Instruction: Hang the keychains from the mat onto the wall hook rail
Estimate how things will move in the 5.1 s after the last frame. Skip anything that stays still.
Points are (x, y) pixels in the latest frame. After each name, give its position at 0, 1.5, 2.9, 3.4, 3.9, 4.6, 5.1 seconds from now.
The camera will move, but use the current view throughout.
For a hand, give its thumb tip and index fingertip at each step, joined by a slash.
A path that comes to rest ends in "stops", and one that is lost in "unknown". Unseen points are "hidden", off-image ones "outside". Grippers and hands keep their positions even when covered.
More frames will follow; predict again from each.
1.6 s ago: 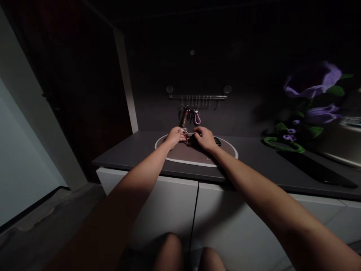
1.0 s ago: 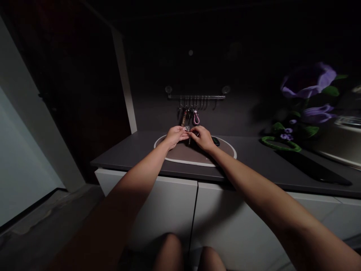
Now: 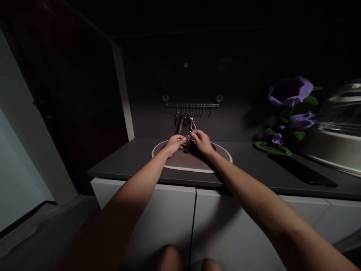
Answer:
small silver keychain: (190, 141) (195, 120) hidden (195, 121) stops
keychain with brown leather fob: (187, 149) (187, 149) (187, 149) (187, 149) (190, 146) (188, 145) (185, 141)
left hand: (186, 138)/(186, 140) (183, 140)/(183, 146) (183, 140)/(182, 145) (184, 142)/(183, 142) (193, 145)/(188, 151) (188, 141)/(188, 142) (185, 133)/(186, 133)
right hand: (192, 133)/(191, 136) (197, 109)/(196, 113) unknown

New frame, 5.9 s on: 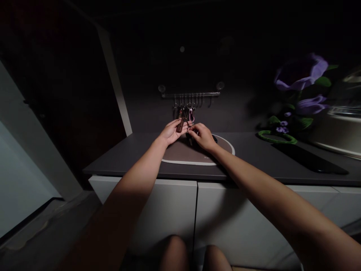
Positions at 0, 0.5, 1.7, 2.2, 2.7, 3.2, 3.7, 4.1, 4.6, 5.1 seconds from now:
keychain with brown leather fob: (183, 126) (184, 126) (198, 131) (199, 125) (198, 119) (197, 114) stops
left hand: (182, 120)/(185, 120) (183, 120)/(186, 119) (195, 134)/(194, 131) (183, 127)/(184, 132) (183, 128)/(185, 133) (184, 128)/(185, 133) (184, 127)/(186, 132) (185, 128)/(186, 132) (189, 133)/(189, 134) (194, 138)/(194, 138)
right hand: (190, 131)/(189, 131) (191, 132)/(190, 132) (202, 120)/(201, 122) (205, 109)/(203, 112) unknown

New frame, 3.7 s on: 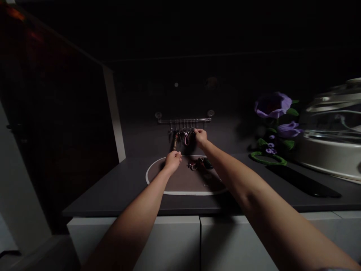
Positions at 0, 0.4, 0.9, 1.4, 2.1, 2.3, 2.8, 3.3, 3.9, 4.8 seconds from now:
key ring with black-headed keys: (192, 165) (192, 165) (192, 165) (192, 165) (192, 165) (192, 165) (192, 165) (193, 164) (192, 162) (194, 157)
left hand: (180, 152)/(181, 157) (181, 152)/(182, 157) (185, 157)/(185, 158) (190, 162)/(191, 163) (194, 168)/(195, 168) (194, 168)/(195, 168) (191, 162)/(192, 164) (191, 162)/(192, 164) (191, 160)/(192, 162) (193, 156)/(193, 156)
right hand: (194, 128)/(193, 130) (194, 132)/(192, 131) (198, 137)/(196, 133) (205, 149)/(205, 146) (210, 155)/(206, 152) (206, 153)/(202, 151) (196, 156)/(195, 157) (202, 162)/(198, 163) (199, 156)/(197, 156) (198, 149)/(197, 148)

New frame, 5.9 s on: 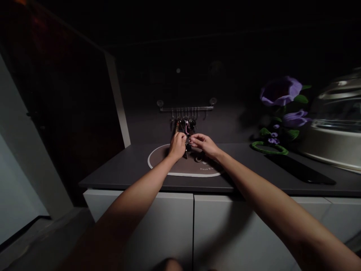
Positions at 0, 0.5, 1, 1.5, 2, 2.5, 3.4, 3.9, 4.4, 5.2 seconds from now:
key ring with black-headed keys: (188, 147) (191, 143) (199, 125) (196, 124) stops
key bunch with black car fob: (202, 157) (202, 157) (202, 157) (202, 157) (202, 157) (202, 157) (202, 157) (211, 154) (206, 152) (202, 148)
left hand: (184, 136)/(186, 138) (185, 137)/(187, 140) (183, 138)/(186, 141) (182, 138)/(185, 140) (183, 138)/(186, 141) (185, 139)/(188, 142) (207, 151)/(204, 151) (201, 148)/(202, 149) (197, 139)/(195, 140) (191, 137)/(192, 137)
right hand: (191, 140)/(191, 138) (195, 134)/(196, 135) (199, 116)/(200, 118) (197, 114)/(197, 116) (197, 116)/(198, 119) (198, 122)/(200, 122) (213, 142)/(210, 140) (211, 143)/(208, 141) (207, 142)/(206, 141) (203, 142)/(204, 143)

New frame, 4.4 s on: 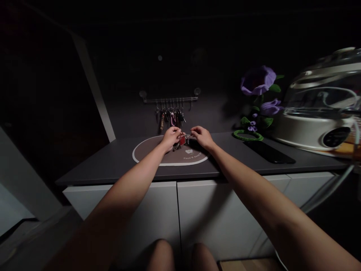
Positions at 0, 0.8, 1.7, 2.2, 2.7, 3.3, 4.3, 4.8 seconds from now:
key bunch with black car fob: (187, 141) (183, 137) (189, 139) (187, 138) (187, 135) (190, 116) (188, 116) (186, 116)
left hand: (181, 129)/(180, 130) (176, 127)/(177, 127) (189, 131)/(188, 130) (186, 129)/(185, 130) (180, 127)/(181, 125) (172, 126)/(174, 125) (170, 127)/(172, 126) (169, 126)/(171, 126)
right hand: (192, 132)/(190, 131) (186, 132)/(188, 133) (191, 126)/(191, 127) (188, 130)/(189, 131) (189, 124)/(190, 126) (191, 104)/(190, 107) (189, 105)/(187, 109) (191, 108)/(188, 109)

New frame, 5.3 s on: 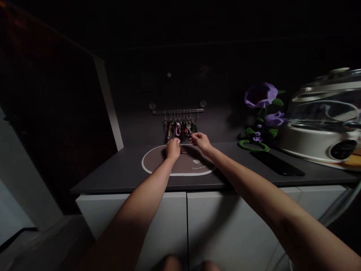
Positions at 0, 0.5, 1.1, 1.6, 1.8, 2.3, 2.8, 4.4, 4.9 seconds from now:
keychain with red tag: (183, 151) (183, 152) (183, 151) (183, 148) (184, 148) (185, 151) (188, 148) (201, 121) (199, 124)
left hand: (178, 141)/(181, 142) (179, 150)/(184, 149) (180, 146)/(183, 145) (182, 143)/(181, 140) (183, 142)/(181, 139) (184, 142)/(183, 139) (186, 141)/(185, 138) (188, 148)/(188, 152) (189, 149)/(188, 149)
right hand: (192, 135)/(190, 136) (190, 147)/(190, 150) (190, 147)/(190, 148) (185, 149)/(185, 144) (182, 150)/(184, 145) (186, 147)/(186, 144) (189, 143)/(188, 144) (199, 118)/(201, 118) (202, 128)/(203, 126)

